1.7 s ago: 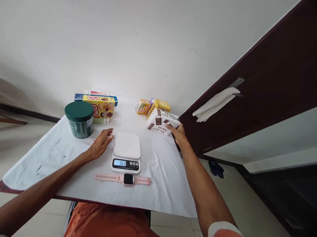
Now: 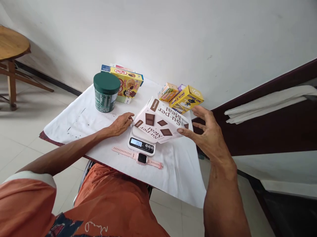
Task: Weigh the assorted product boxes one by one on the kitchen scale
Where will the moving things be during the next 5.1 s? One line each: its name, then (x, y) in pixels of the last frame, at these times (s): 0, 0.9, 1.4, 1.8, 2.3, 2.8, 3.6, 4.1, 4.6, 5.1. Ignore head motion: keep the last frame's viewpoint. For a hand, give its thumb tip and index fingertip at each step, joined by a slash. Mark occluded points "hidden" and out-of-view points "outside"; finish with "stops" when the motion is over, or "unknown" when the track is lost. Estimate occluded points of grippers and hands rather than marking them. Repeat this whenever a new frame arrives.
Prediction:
white Super Meal box: (160, 122) (146, 92) (137, 99) stops
yellow Come On box: (186, 100) (186, 100) (186, 100) (186, 100) (186, 98) (181, 104) (167, 118) (188, 100) (155, 81) (153, 82)
left hand: (130, 119)/(135, 116) (131, 127)/(132, 127) (134, 132)/(140, 130) (137, 131)/(141, 128) (140, 131)/(141, 128) (138, 133)/(141, 129) stops
right hand: (176, 128)/(191, 106) (149, 102)/(157, 85) (141, 106)/(145, 92) (145, 100)/(153, 84) (185, 93)/(202, 93) unknown

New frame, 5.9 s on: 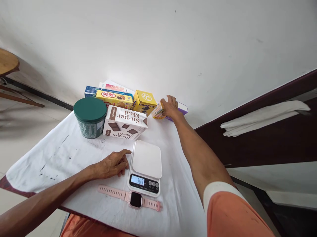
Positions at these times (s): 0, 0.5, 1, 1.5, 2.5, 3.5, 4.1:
orange tissue pack: (159, 111) (164, 128) (152, 157) (152, 156) (100, 146) (101, 143) (101, 143)
purple tissue pack: (180, 110) (180, 110) (180, 110) (180, 110) (180, 110) (172, 112) (175, 125)
left hand: (128, 165)/(132, 156) (127, 166)/(131, 156) (125, 167)/(131, 159) (122, 166)/(128, 160) (115, 179)/(108, 181) (121, 173)/(120, 172) (119, 174)/(118, 173)
right hand: (162, 114)/(160, 105) (165, 134)/(167, 123) (150, 166)/(152, 147) (153, 164)/(154, 142) (104, 154)/(104, 139) (168, 117)/(176, 102) (173, 132)/(182, 122)

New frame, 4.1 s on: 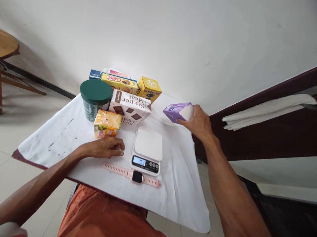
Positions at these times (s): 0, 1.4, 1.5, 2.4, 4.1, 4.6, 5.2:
purple tissue pack: (178, 113) (144, 125) (140, 127) (129, 128) (123, 127) stops
green lidded tub: (96, 99) (96, 99) (96, 99) (96, 99) (186, 134) (172, 134) (175, 136)
left hand: (123, 154)/(121, 154) (125, 153)/(123, 148) (123, 154)/(122, 150) (116, 162)/(115, 153) (187, 151)/(222, 96) (181, 144)/(185, 112) (178, 146)/(191, 113)
right hand: (176, 120)/(186, 110) (145, 136)/(154, 119) (140, 135)/(148, 119) (136, 133)/(127, 118) (172, 141)/(172, 143) (170, 141)/(170, 142) (170, 142)/(169, 141)

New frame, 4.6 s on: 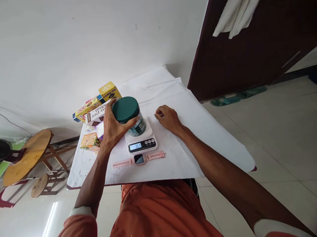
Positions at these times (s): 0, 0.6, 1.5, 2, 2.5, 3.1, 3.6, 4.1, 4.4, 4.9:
purple tissue pack: (100, 131) (100, 131) (100, 131) (100, 131) (100, 131) (108, 128) (130, 121) (132, 107) (131, 78) (137, 84)
green lidded tub: (129, 116) (132, 115) (148, 74) (145, 74) stops
left hand: (137, 117)/(117, 98) (136, 121)/(124, 94) (152, 71)/(143, 61) (147, 74)/(138, 61) (107, 118)/(103, 109) (107, 132)/(100, 120) (130, 127)/(124, 111) (130, 106)/(124, 95) (130, 76)/(123, 68) (135, 78)/(130, 74)

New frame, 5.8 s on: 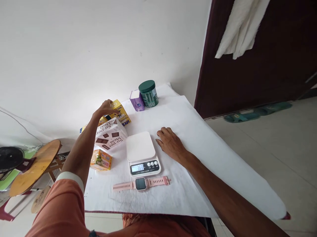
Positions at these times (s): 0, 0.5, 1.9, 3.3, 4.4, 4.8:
white Super Meal box: (110, 134) (110, 134) (110, 134) (109, 137) (130, 143) (129, 144)
yellow Come On box: (119, 113) (126, 109) (161, 104) (159, 100) stops
left hand: (119, 114)/(114, 105) (124, 115)/(120, 94) (162, 105)/(155, 89) (114, 136)/(113, 123) (134, 142)/(134, 124) (128, 143)/(129, 126)
right hand: (158, 138)/(157, 138) (157, 138)/(157, 137) (164, 132)/(163, 130) (162, 136)/(164, 137) (163, 135)/(163, 134) (162, 135)/(163, 134)

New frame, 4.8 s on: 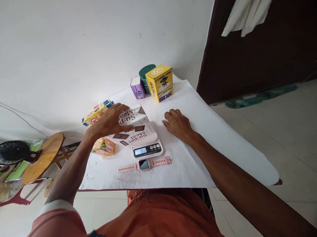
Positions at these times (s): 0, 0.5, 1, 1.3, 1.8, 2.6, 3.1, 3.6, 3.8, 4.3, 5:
white Super Meal box: (133, 127) (137, 98) (140, 97) (140, 96) (140, 93) (137, 94) stops
orange tissue pack: (104, 147) (104, 147) (104, 147) (104, 147) (104, 147) (104, 147) (104, 147) (100, 147) (103, 136) (138, 130) (138, 120)
left hand: (131, 127)/(131, 111) (136, 97)/(134, 85) (138, 102)/(124, 90) (138, 101)/(123, 90) (138, 98)/(122, 88) (106, 117)/(99, 105) (104, 136)/(93, 121) (104, 151)/(96, 141) (110, 143)/(97, 131) (143, 137)/(133, 123) (141, 128)/(131, 115)

